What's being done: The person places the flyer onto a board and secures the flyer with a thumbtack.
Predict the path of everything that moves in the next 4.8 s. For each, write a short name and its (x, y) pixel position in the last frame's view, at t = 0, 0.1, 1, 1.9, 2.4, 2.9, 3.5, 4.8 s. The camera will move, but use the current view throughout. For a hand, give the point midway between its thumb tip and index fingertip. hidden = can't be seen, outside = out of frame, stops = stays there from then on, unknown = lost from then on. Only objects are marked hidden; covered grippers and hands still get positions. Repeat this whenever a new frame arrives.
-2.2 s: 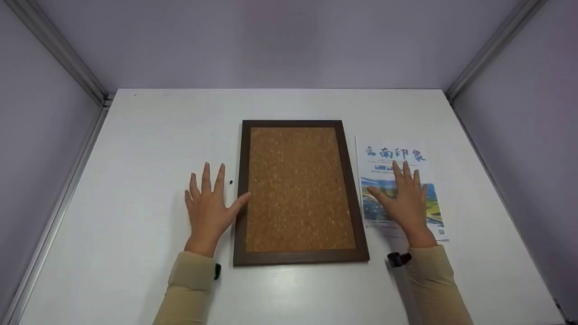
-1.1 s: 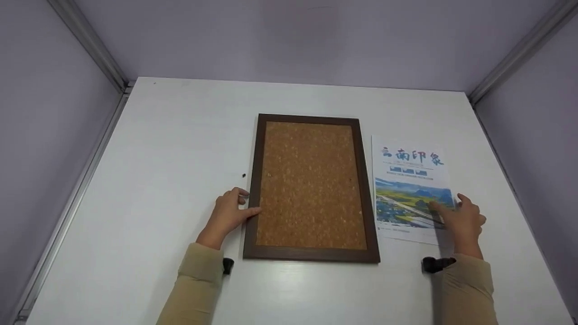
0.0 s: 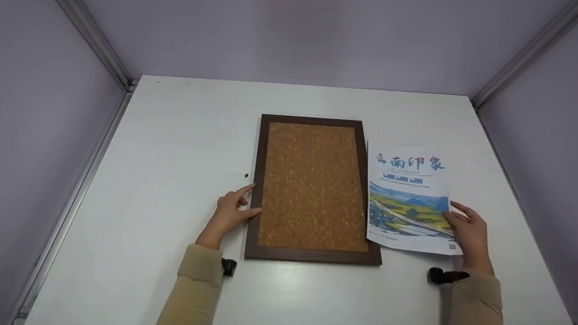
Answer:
left hand: (259, 195) (259, 195) (295, 193) (333, 201) (344, 200) (346, 201) stops
right hand: (444, 204) (446, 203) (447, 207) (446, 207) (445, 207) (447, 201) (447, 203) (461, 217)

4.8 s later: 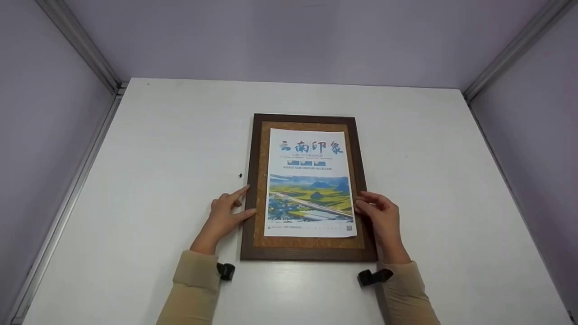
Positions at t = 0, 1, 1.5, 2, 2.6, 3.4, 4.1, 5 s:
small black thumbtack: (240, 175) (240, 175) (240, 175) (240, 175) (240, 175) (240, 175) (242, 169) (273, 150)
left hand: (253, 196) (253, 197) (254, 196) (254, 196) (254, 196) (247, 180) (245, 168) (277, 148)
right hand: (359, 196) (361, 191) (353, 197) (349, 195) stops

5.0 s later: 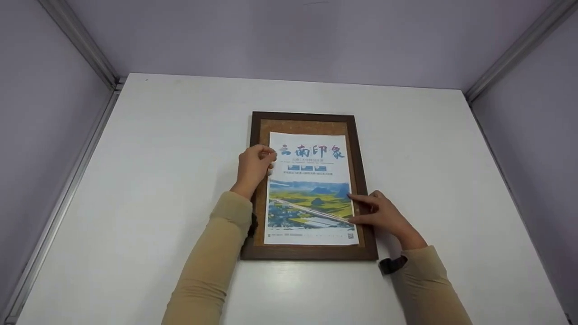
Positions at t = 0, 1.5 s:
small black thumbtack: (274, 154) (298, 155)
left hand: (276, 153) (298, 154)

